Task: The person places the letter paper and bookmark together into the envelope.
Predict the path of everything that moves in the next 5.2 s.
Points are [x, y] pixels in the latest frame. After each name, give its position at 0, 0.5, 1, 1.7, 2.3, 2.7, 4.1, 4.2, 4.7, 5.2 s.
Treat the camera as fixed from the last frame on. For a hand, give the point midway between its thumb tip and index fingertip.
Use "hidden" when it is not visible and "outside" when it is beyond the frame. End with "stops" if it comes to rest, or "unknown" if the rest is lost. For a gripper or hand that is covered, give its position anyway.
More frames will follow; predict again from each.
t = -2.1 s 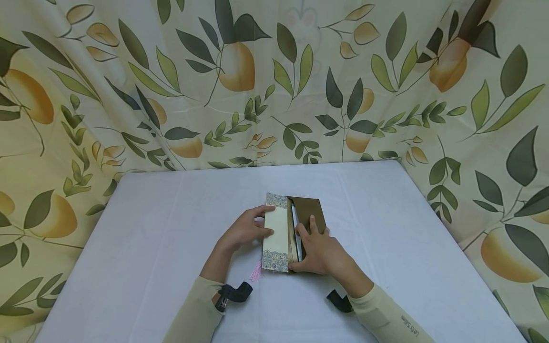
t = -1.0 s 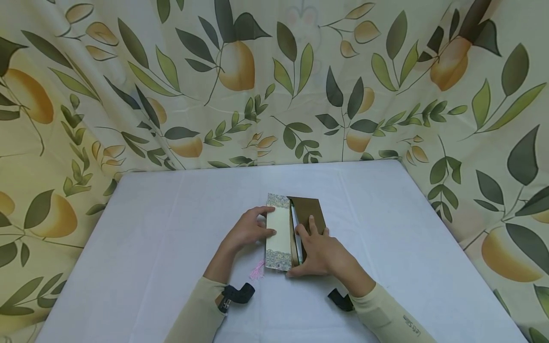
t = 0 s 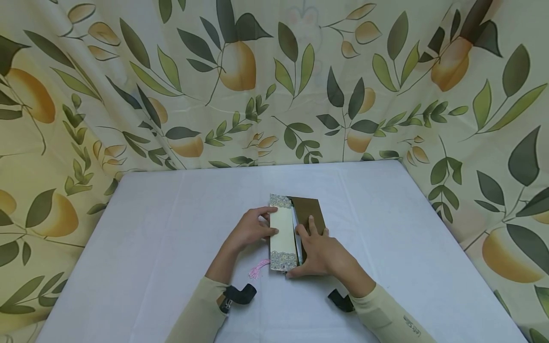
left hand: [287, 221] [289, 221] [290, 221] [292, 222] [294, 223] [294, 224] [297, 225] stops

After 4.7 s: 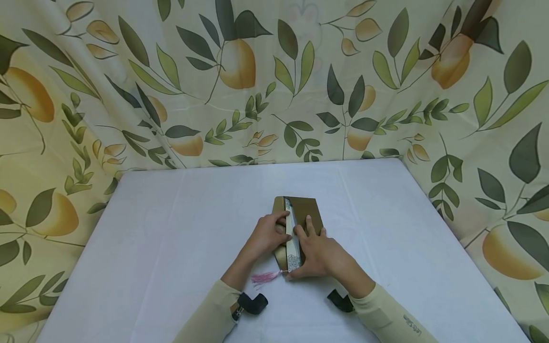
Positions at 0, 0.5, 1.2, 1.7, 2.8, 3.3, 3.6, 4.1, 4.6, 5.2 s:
left hand: [299, 224] [300, 226] [304, 236] [305, 232] [307, 236] [305, 236] [306, 236] [299, 228] [283, 220] [282, 224]

